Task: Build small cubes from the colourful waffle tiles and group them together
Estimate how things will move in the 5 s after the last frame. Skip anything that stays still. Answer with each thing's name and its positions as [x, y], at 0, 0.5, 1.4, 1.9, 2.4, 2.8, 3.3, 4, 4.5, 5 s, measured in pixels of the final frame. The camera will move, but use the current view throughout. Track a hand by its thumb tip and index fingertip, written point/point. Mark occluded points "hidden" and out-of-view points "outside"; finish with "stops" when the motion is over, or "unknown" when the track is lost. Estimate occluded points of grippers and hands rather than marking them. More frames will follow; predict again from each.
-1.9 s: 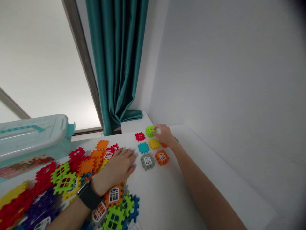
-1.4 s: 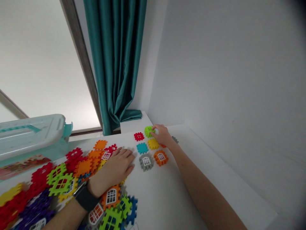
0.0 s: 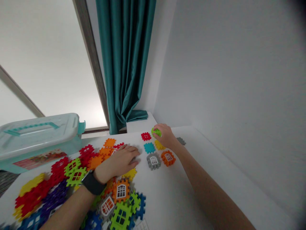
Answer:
grey waffle frame tile: [138, 150] [138, 150] [124, 157] [108, 176] outside outside [33, 213] [32, 208] [28, 214] outside
white window insert: [115, 153] [115, 153] [115, 153] [115, 153] [115, 153] [115, 153] [115, 153] [115, 153] [115, 153] [116, 172]
left hand: [138, 162]/[141, 157] [123, 152]/[124, 149] [126, 161]/[127, 150] [117, 162]/[121, 149] [100, 176]/[108, 163] [103, 196]/[102, 175] [90, 176]/[88, 162] [90, 176]/[88, 161] [90, 176]/[88, 161] [96, 180]/[94, 165]
right hand: [154, 134]/[153, 132] [137, 153]/[135, 151] [136, 157]/[133, 155] [129, 159]/[122, 150] [114, 174]/[110, 164] [110, 180]/[114, 167] [119, 173]/[115, 170] [117, 157]/[115, 157] [115, 150]/[113, 154] [117, 169]/[114, 166]

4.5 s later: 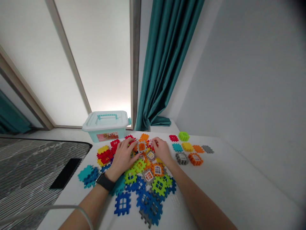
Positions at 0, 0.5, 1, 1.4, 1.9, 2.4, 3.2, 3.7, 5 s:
grey waffle frame tile: [142, 146] [145, 149] [150, 155] [151, 154] [152, 155] [151, 154] [150, 157] [151, 156] [153, 156]
white window insert: [153, 143] [158, 153] [158, 152] [156, 153] [156, 153] [152, 156] stops
left hand: [138, 153]/[138, 142] [143, 156]/[143, 146] [147, 160]/[147, 149] [150, 161]/[148, 150] [148, 154]/[148, 152] [146, 156]/[147, 152] [151, 162]/[151, 155] [151, 162]/[151, 150] [150, 163]/[150, 153]
right hand: [152, 141]/[150, 144] [160, 150]/[156, 149] [157, 152]/[156, 149] [156, 153]/[156, 151] [156, 153]/[157, 153] [153, 156]/[154, 163] [154, 155]/[152, 161] [155, 155]/[154, 161] [156, 154]/[155, 161]

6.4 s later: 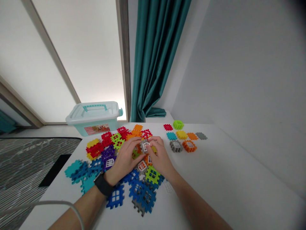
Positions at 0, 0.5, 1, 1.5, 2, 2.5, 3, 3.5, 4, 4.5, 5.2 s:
white window insert: [146, 146] [146, 148] [146, 148] [146, 149] [146, 147] [145, 145] [143, 142] [142, 141] [142, 140] [143, 145] [144, 146]
left hand: [143, 153]/[143, 143] [143, 155]/[143, 145] [143, 155]/[143, 146] [144, 157]/[146, 146] [143, 155]/[144, 144] [143, 152]/[143, 141] [139, 148]/[139, 137] [138, 146]/[138, 136] [138, 146]/[138, 136] [138, 146]/[139, 148] [139, 144]/[139, 153]
right hand: [148, 146]/[149, 151] [147, 146]/[148, 152] [148, 146]/[148, 152] [147, 147]/[148, 153] [147, 146]/[149, 150] [147, 144]/[150, 151] [150, 143]/[150, 135] [149, 146]/[144, 140] [149, 146]/[146, 139] [150, 145]/[146, 145] [149, 142]/[147, 146]

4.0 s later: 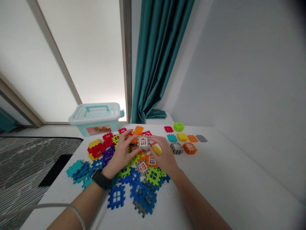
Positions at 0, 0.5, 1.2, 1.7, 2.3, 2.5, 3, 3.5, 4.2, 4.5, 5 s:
grey waffle frame tile: [144, 142] [145, 147] [146, 148] [145, 148] [145, 147] [143, 145] [143, 145] [144, 146] [168, 143] [177, 145] [176, 145]
white window insert: [144, 142] [145, 146] [146, 147] [145, 148] [145, 146] [143, 144] [143, 145] [144, 146] [168, 143] [177, 145] [176, 144]
left hand: [139, 148]/[139, 137] [139, 147]/[140, 149] [141, 145]/[140, 155] [142, 145]/[137, 156] [142, 147]/[140, 149] [141, 149]/[138, 144] [141, 150]/[139, 141] [142, 152]/[140, 142] [141, 153]/[143, 149] [143, 157]/[145, 153] [143, 156]/[144, 152]
right hand: [151, 147]/[148, 140] [152, 147]/[148, 146] [151, 143]/[148, 147] [150, 145]/[149, 148] [152, 147]/[147, 145] [151, 148]/[146, 143] [148, 151]/[144, 144] [147, 152]/[144, 144] [171, 149]/[170, 143] [180, 150]/[179, 146] [179, 151]/[179, 146]

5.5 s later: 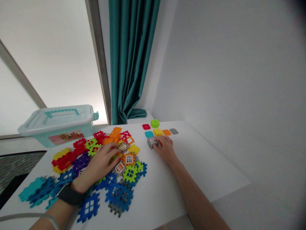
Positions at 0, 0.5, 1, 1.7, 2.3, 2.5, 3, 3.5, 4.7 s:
lime green four-pane window tile: [107, 162] [107, 162] [107, 162] [107, 162] [107, 162] [107, 162] [113, 156] [117, 149] [117, 146]
left hand: [119, 157]/[122, 153] [119, 158]/[121, 154] [119, 158]/[122, 154] [108, 151]/[110, 149] [105, 153]/[107, 153] [105, 153]/[108, 153] [111, 151]/[112, 154] [114, 151]/[116, 146] [114, 152]/[115, 141]
right hand: [155, 146]/[154, 142] [155, 146]/[155, 142] [155, 146]/[154, 142] [129, 154]/[127, 152] [112, 163]/[115, 157] [114, 160]/[116, 157] [120, 154]/[120, 155] [124, 148]/[122, 143] [125, 150]/[120, 148]

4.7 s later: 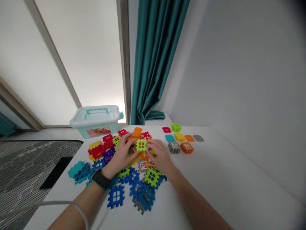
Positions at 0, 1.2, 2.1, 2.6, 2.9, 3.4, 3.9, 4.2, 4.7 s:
lime green four-pane window tile: [142, 145] [143, 149] [142, 150] [143, 146] [143, 145] [141, 146] [142, 146] [144, 146] [150, 144]
left hand: [138, 151]/[139, 140] [138, 148]/[138, 151] [138, 146]/[136, 154] [138, 146]/[138, 149] [139, 149]/[138, 147] [139, 152]/[138, 142] [140, 153]/[140, 143] [141, 153]/[140, 142] [147, 150]/[148, 141]
right hand: [148, 150]/[144, 148] [149, 147]/[147, 148] [148, 147]/[147, 148] [150, 146]/[147, 145] [150, 146]/[147, 146] [147, 153]/[144, 149] [145, 153]/[143, 149] [146, 152]/[144, 148] [155, 149]/[151, 144]

